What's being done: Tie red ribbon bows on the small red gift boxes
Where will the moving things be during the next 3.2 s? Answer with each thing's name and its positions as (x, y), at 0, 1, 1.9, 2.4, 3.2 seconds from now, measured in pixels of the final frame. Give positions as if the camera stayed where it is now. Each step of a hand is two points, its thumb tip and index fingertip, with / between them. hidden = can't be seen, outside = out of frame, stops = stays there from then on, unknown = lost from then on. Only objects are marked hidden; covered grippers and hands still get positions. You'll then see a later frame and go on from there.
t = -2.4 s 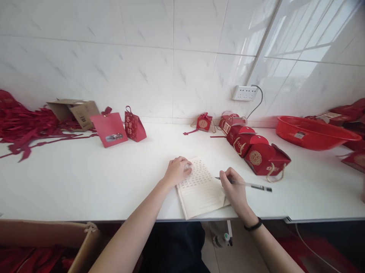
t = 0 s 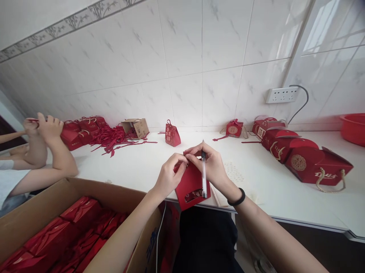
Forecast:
clear pen with black cap: (204, 171) (212, 176) stops
left hand: (186, 162)/(188, 163) (184, 168)/(193, 155) (187, 166)/(193, 156) stops
right hand: (189, 154)/(191, 155) (194, 163)/(194, 163) (193, 163)/(198, 165) (193, 163)/(196, 164) (194, 162)/(203, 164)

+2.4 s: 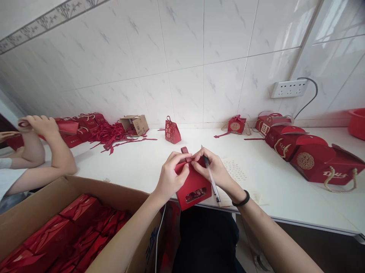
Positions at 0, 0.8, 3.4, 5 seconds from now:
red gift bag with window: (193, 184) (193, 183) outside hidden
left hand: (186, 164)/(193, 157) (187, 164)/(193, 156) outside unknown

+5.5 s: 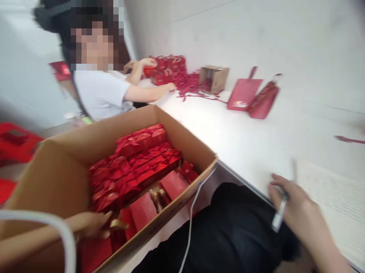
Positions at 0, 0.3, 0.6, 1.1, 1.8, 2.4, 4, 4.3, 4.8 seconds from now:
clear pen with black cap: (281, 209) outside outside outside outside outside outside outside (333, 163)
red patterned gift bag with gold characters: (264, 100) (264, 100) (264, 100) (264, 100) (264, 100) (264, 100) (270, 116) (265, 153) (276, 154)
right hand: (271, 186)/(269, 182) (356, 200)/(334, 195) outside outside outside outside outside outside (327, 130)/(322, 129)

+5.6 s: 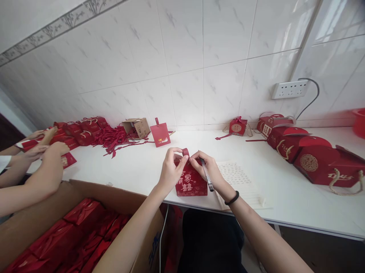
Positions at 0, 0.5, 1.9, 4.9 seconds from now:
red patterned gift bag with gold characters: (191, 177) (190, 176) (190, 179) outside
left hand: (185, 155)/(181, 153) (185, 158)/(192, 157) (183, 163)/(193, 152) outside

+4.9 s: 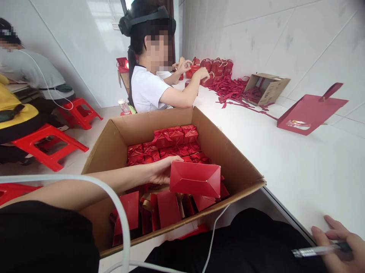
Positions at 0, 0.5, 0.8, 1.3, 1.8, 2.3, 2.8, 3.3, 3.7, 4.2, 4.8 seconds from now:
red patterned gift bag with gold characters: (195, 179) (198, 178) (199, 166) (200, 165) (193, 173) hidden hidden hidden hidden hidden hidden
left hand: (184, 163)/(184, 168) (188, 165)/(186, 167) (185, 154)/(188, 158) (195, 169)/(193, 163) (189, 177)/(187, 173) (190, 181)/(186, 177) (213, 143)/(211, 143) outside outside outside outside

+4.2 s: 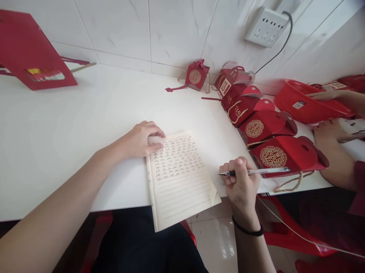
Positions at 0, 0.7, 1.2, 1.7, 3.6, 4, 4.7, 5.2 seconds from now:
clear pen with black cap: (254, 171) (200, 183) (197, 177) (198, 180) hidden (182, 143) (184, 116) (189, 117)
red gift box with ribbon bow: hidden outside outside outside (43, 146) (104, 156) (142, 122) (144, 125)
lined notebook: (180, 178) (180, 176) (179, 176) (178, 178) (186, 185) stops
left hand: (162, 145)/(164, 140) (162, 147)/(163, 141) (163, 148)/(164, 141) (163, 147)/(165, 141) (46, 149)/(28, 107) (108, 161)/(116, 117) (150, 108)/(154, 102) (150, 133)/(157, 107)
right hand: (236, 157)/(239, 176) (165, 170)/(177, 185) (168, 174)/(179, 187) (170, 175)/(183, 186) unknown

